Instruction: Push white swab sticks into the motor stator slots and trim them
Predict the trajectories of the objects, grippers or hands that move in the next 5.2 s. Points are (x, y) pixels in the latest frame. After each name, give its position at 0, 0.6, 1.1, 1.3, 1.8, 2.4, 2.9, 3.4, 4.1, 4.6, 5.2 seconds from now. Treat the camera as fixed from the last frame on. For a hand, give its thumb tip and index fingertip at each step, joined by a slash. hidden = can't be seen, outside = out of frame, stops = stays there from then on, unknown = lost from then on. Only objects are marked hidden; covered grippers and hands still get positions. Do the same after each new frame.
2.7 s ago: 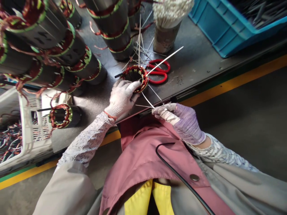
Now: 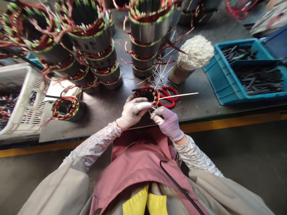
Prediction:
copper-wound motor stator: (147, 97) (147, 97) (148, 97) (148, 97) (148, 96) (147, 99) (149, 102) (145, 105) (144, 103) (143, 100) (137, 100)
red-handled scissors: (166, 97) (166, 97) (166, 97) (166, 97) (166, 97) (166, 97) (166, 97) (175, 108) (175, 119) (173, 110) (180, 110)
thin white stick: (153, 109) (153, 106) (153, 106) (152, 111) (152, 111) (153, 116) (168, 118) (168, 118) hidden hidden hidden
left hand: (148, 108)/(151, 106) (148, 107)/(151, 107) (148, 107)/(150, 108) (148, 107)/(151, 104) (149, 108)/(152, 107) (149, 110)/(152, 108) (144, 114)/(148, 98) (145, 117)/(145, 109) (144, 117)/(145, 109) (147, 118)/(151, 100) (142, 111)/(143, 95)
right hand: (152, 112)/(152, 114) (151, 109)/(151, 109) (149, 109)/(149, 109) (153, 113)/(152, 114) (150, 111)/(150, 111) (163, 119)/(159, 128) (221, 73)/(207, 67) (174, 111)/(175, 99) (172, 117)/(171, 106) (170, 108)/(168, 98) (169, 109)/(169, 101)

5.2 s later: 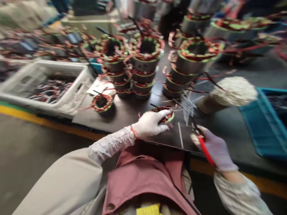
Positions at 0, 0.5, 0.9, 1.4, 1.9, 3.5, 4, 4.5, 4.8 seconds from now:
copper-wound motor stator: (163, 116) (93, 98) (96, 97) (93, 97) stops
copper-wound motor stator: (196, 56) (196, 56) (196, 56) (200, 52) (212, 56) (165, 121) (166, 119) (168, 120) (170, 119)
red-handled scissors: (201, 140) (199, 144) (201, 138) (203, 130) stops
thin white stick: hidden hidden hidden hidden hidden hidden (272, 95) (199, 134) (175, 147)
left hand: (163, 128)/(168, 113) (101, 105)/(95, 90) (105, 104)/(97, 91) (197, 72)/(218, 41) (198, 89)/(227, 25) (158, 132)/(159, 127) (155, 126)/(164, 121) (164, 130)/(170, 125) (164, 129)/(171, 124)

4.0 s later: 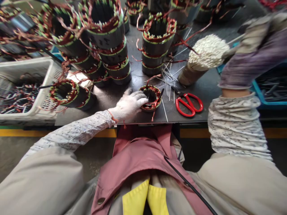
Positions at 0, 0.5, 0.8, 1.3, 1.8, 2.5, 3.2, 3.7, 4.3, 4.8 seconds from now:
thin white stick: (235, 40) (178, 101) (158, 122) (157, 108) (158, 105) (159, 107) (161, 108) (164, 102) (190, 99) (190, 99)
thin white stick: hidden hidden hidden hidden hidden hidden hidden hidden (229, 51) (163, 117)
left hand: (141, 109)/(148, 101) (149, 111)/(154, 104) (150, 110)/(155, 102) (152, 106)/(153, 90) (154, 105)/(158, 102) (153, 106)/(159, 100) (154, 111)/(159, 93) (145, 107)/(152, 100) (148, 110)/(155, 107) (151, 106)/(158, 105)

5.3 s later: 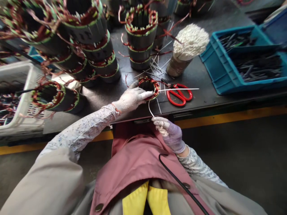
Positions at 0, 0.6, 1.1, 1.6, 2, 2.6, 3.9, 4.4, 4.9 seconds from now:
thin white stick: (150, 109) (153, 110) (152, 104) (152, 102) (152, 100) (153, 99) (181, 88) stops
thin white stick: hidden hidden hidden hidden hidden hidden (209, 22) (150, 103) (161, 108)
left hand: (146, 101)/(153, 93) (146, 100)/(153, 92) (148, 100)/(152, 89) (149, 96)/(151, 97) (149, 96)/(151, 98) (147, 96)/(152, 97) (135, 96)/(144, 100) (149, 106)/(154, 95) (148, 104)/(154, 95)
right hand: (158, 126)/(154, 123) (162, 129)/(159, 126) (155, 116)/(152, 113) (150, 101)/(151, 103) (149, 101)/(151, 103) (148, 96)/(150, 97) (228, 4)/(217, 16) (158, 113)/(161, 110) (173, 113)/(174, 110)

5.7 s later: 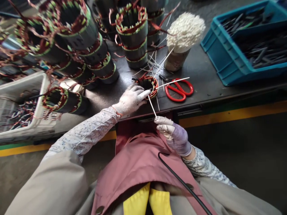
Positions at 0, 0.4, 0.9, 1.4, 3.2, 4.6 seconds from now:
copper-wound motor stator: (147, 88) (146, 88) (144, 86) (143, 86) (140, 85) (132, 96)
red-handled scissors: (176, 88) (176, 88) (176, 88) (176, 88) (176, 88) (182, 103)
thin white stick: (152, 107) (151, 110) (150, 108) (149, 102) (149, 94) (150, 110)
left hand: (146, 101)/(150, 92) (145, 101)/(150, 92) (146, 99)/(147, 89) (144, 97)/(145, 89) (144, 97)/(146, 94) (137, 109)/(140, 102)
right hand: (162, 130)/(157, 129) (160, 129)/(155, 128) (155, 120)/(150, 119) (151, 105)/(148, 104) (149, 102)/(147, 109) (176, 103)/(178, 95)

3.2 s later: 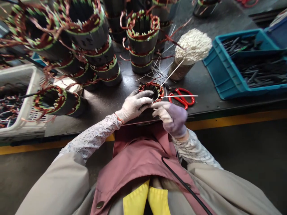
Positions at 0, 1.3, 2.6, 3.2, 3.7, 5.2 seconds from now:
copper-wound motor stator: (151, 94) (141, 103) (138, 99) (135, 100) (16, 95) (23, 90)
copper-wound motor stator: (143, 33) (143, 33) (143, 33) (143, 33) (143, 33) outside
red-handled scissors: (178, 96) (184, 113) (173, 111) (164, 107) (179, 114) (178, 91)
thin white stick: (155, 103) (155, 118) hidden hidden hidden hidden
left hand: (151, 105)/(153, 102) (142, 117)/(145, 109) (140, 114)/(146, 102) (145, 110)/(150, 96) (48, 103)/(29, 77) (146, 11)/outside
right hand: (157, 112)/(154, 119) (179, 113)/(180, 104) (167, 108)/(166, 100) (160, 106)/(158, 101) (171, 111)/(171, 104) (177, 95)/(175, 91)

